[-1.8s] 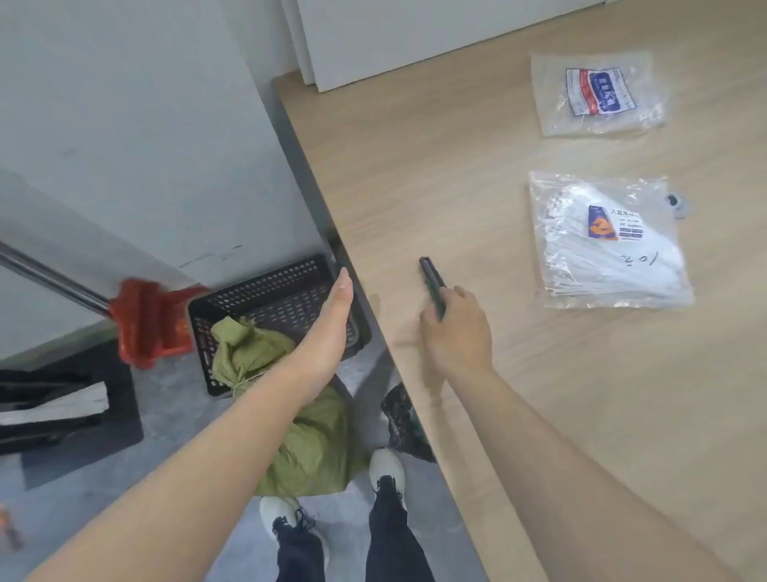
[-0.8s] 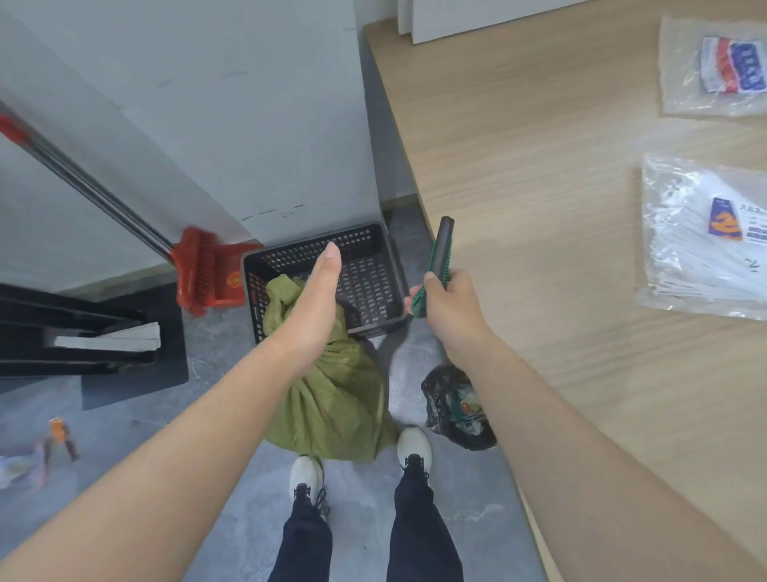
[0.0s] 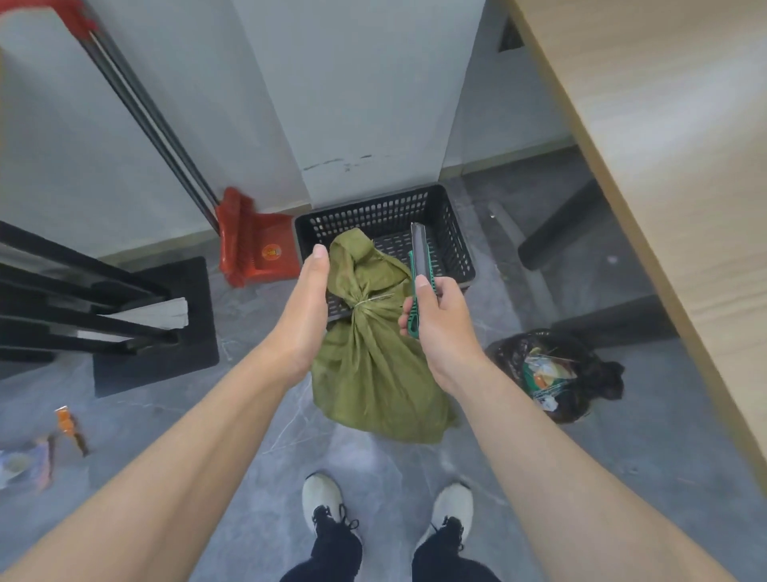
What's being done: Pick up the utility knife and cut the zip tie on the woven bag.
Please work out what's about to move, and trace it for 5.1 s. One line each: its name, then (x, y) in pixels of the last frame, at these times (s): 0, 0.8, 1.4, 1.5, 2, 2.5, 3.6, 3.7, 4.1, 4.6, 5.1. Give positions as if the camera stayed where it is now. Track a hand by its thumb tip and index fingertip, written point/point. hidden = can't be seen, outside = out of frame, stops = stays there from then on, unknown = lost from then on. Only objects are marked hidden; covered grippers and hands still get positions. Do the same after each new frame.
green and black utility knife: (421, 276) (392, 310) (401, 324) (399, 326) (398, 321) (395, 323) (398, 329) (398, 329) (398, 330) (402, 324) (399, 323)
green woven bag: (374, 358) (384, 353) (383, 346) (382, 345) (383, 342) (380, 343) (379, 346) (379, 346) (378, 347) (378, 351) (383, 353)
left hand: (316, 246)/(340, 238) (364, 310)/(365, 303) (374, 309)/(370, 306) (374, 310)/(372, 305) (376, 308)/(373, 304) (376, 312)/(374, 294) (378, 308)/(368, 311) (376, 306)/(369, 307) (370, 307)/(383, 306) (385, 317)/(387, 311) (385, 314)/(379, 323)
right hand: (423, 278)/(415, 290) (391, 316)/(396, 316) (399, 332)/(399, 314) (397, 334)/(397, 315) (395, 329)/(397, 312) (394, 331)/(398, 313) (397, 335)/(400, 321) (398, 335)/(400, 321) (398, 335)/(400, 322) (396, 331)/(403, 316) (392, 326)/(401, 317)

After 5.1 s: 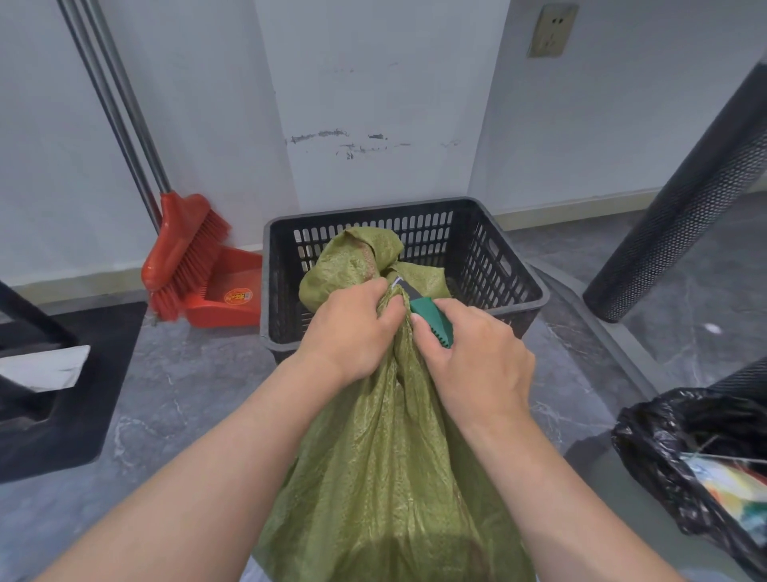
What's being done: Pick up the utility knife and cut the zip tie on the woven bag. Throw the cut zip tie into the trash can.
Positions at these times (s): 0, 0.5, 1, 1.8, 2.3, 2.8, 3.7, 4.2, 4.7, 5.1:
green and black utility knife: (428, 312) (436, 299) (465, 288) (457, 293) (475, 290) (472, 278) (625, 407) (595, 503) (559, 567) outside
white zip tie: (394, 283) (396, 272) (373, 264) (331, 308) (313, 327) (299, 230) (656, 415) (642, 526) (617, 578) outside
green woven bag: (389, 426) (391, 426) (400, 418) (386, 416) (378, 406) (381, 417) stops
left hand: (399, 293)/(386, 317) (403, 289)/(394, 314) (385, 273)/(399, 302) (357, 286)/(368, 265) (281, 322)/(284, 321) (289, 230)/(290, 234) (556, 403)/(559, 387) (603, 523)/(575, 481) outside/(572, 539) (606, 576)/(600, 555)
right hand: (415, 311)/(431, 305) (427, 296)/(439, 295) (474, 292)/(460, 315) (403, 313)/(445, 298) (425, 303)/(456, 301) (441, 291)/(444, 281) (656, 472)/(667, 432) (629, 565)/(638, 534) outside (606, 562)/(578, 581)

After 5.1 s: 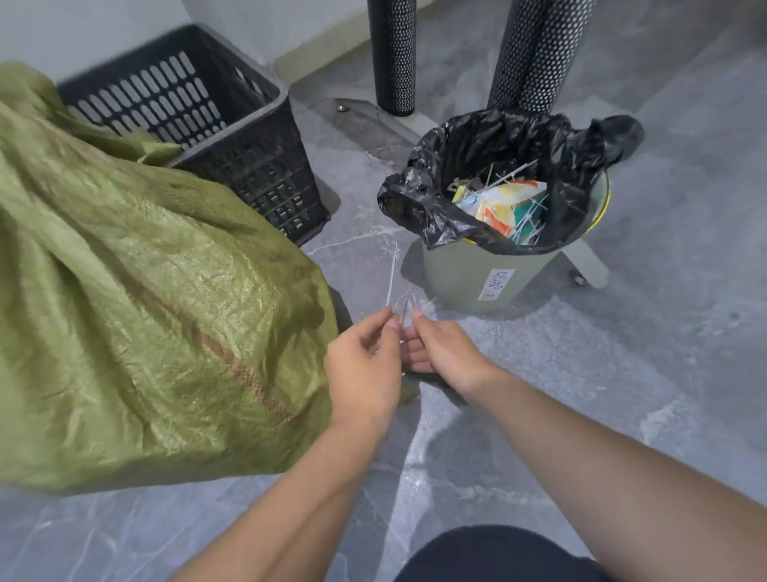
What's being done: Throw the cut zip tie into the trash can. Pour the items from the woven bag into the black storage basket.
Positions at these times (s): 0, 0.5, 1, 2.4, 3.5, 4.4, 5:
white zip tie: (392, 283) (352, 91) (505, 93) hidden hidden hidden hidden
green woven bag: (144, 306) (144, 306) (144, 306) (163, 326) outside outside outside
left hand: (391, 321)/(390, 309) (340, 204)/(355, 178) (404, 149)/(427, 115) (41, 375)/(45, 385) outside outside outside
right hand: (412, 315)/(398, 344) (346, 128)/(312, 126) (499, 111)/(490, 117) (126, 347)/(223, 259) outside outside outside

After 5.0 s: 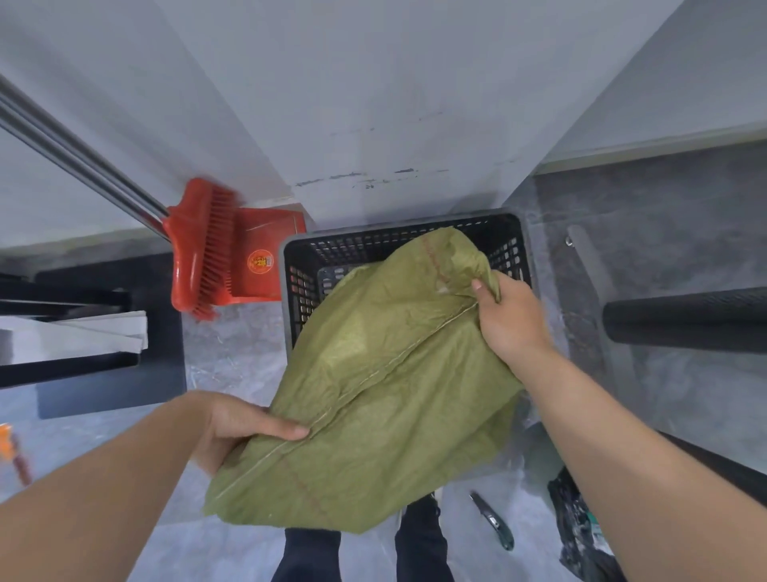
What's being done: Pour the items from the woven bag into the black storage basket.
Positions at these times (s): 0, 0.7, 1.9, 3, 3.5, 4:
green woven bag: (383, 384) (404, 374) hidden hidden hidden hidden
left hand: (308, 447)/(305, 442) (316, 388)/(303, 400) outside unknown
right hand: (479, 280)/(471, 296) (464, 282)/(457, 269) outside unknown

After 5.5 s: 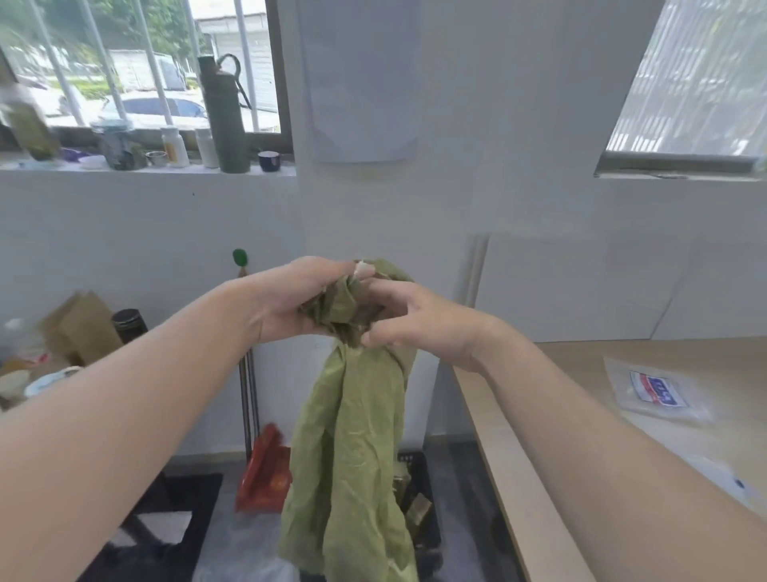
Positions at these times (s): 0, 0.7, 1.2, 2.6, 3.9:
green woven bag: (354, 432) (396, 412) (388, 401) (417, 382) (397, 363)
left hand: (369, 274)/(384, 294) (343, 295)/(372, 257) (275, 284)/(313, 299) (421, 261)/(413, 276) (392, 244)/(368, 254)
right hand: (363, 339)/(341, 300) (447, 265)/(451, 280) (389, 235)/(405, 251) (429, 238)/(436, 230) (420, 221)/(425, 241)

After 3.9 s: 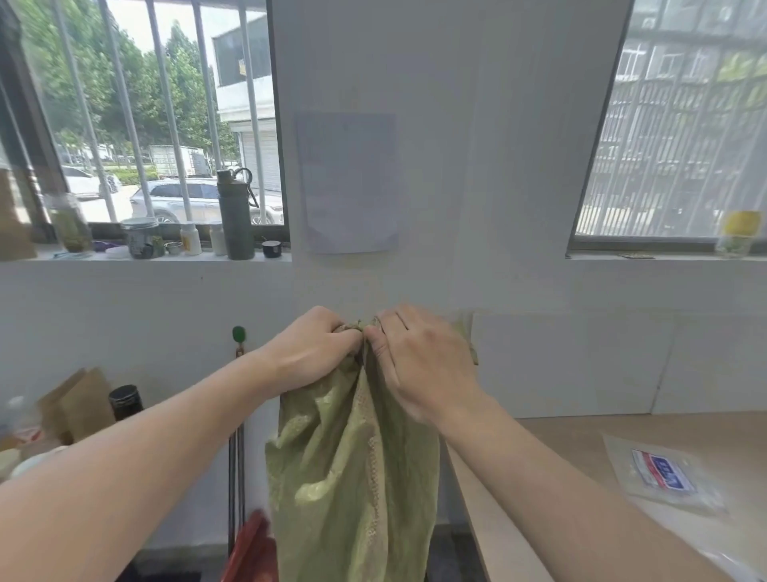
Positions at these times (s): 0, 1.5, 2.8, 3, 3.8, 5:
green woven bag: (356, 450) (373, 462) (362, 474) (368, 481) (371, 479) (360, 509)
left hand: (356, 338)/(333, 349) (356, 373)/(350, 363) (351, 378)/(330, 382) (386, 425)/(351, 393) (360, 384)/(347, 390) (362, 385)/(357, 392)
right hand: (374, 322)/(385, 335) (389, 320)/(407, 344) (391, 399)/(391, 354) (406, 398)/(406, 376) (401, 429)/(395, 349) (399, 431)/(401, 354)

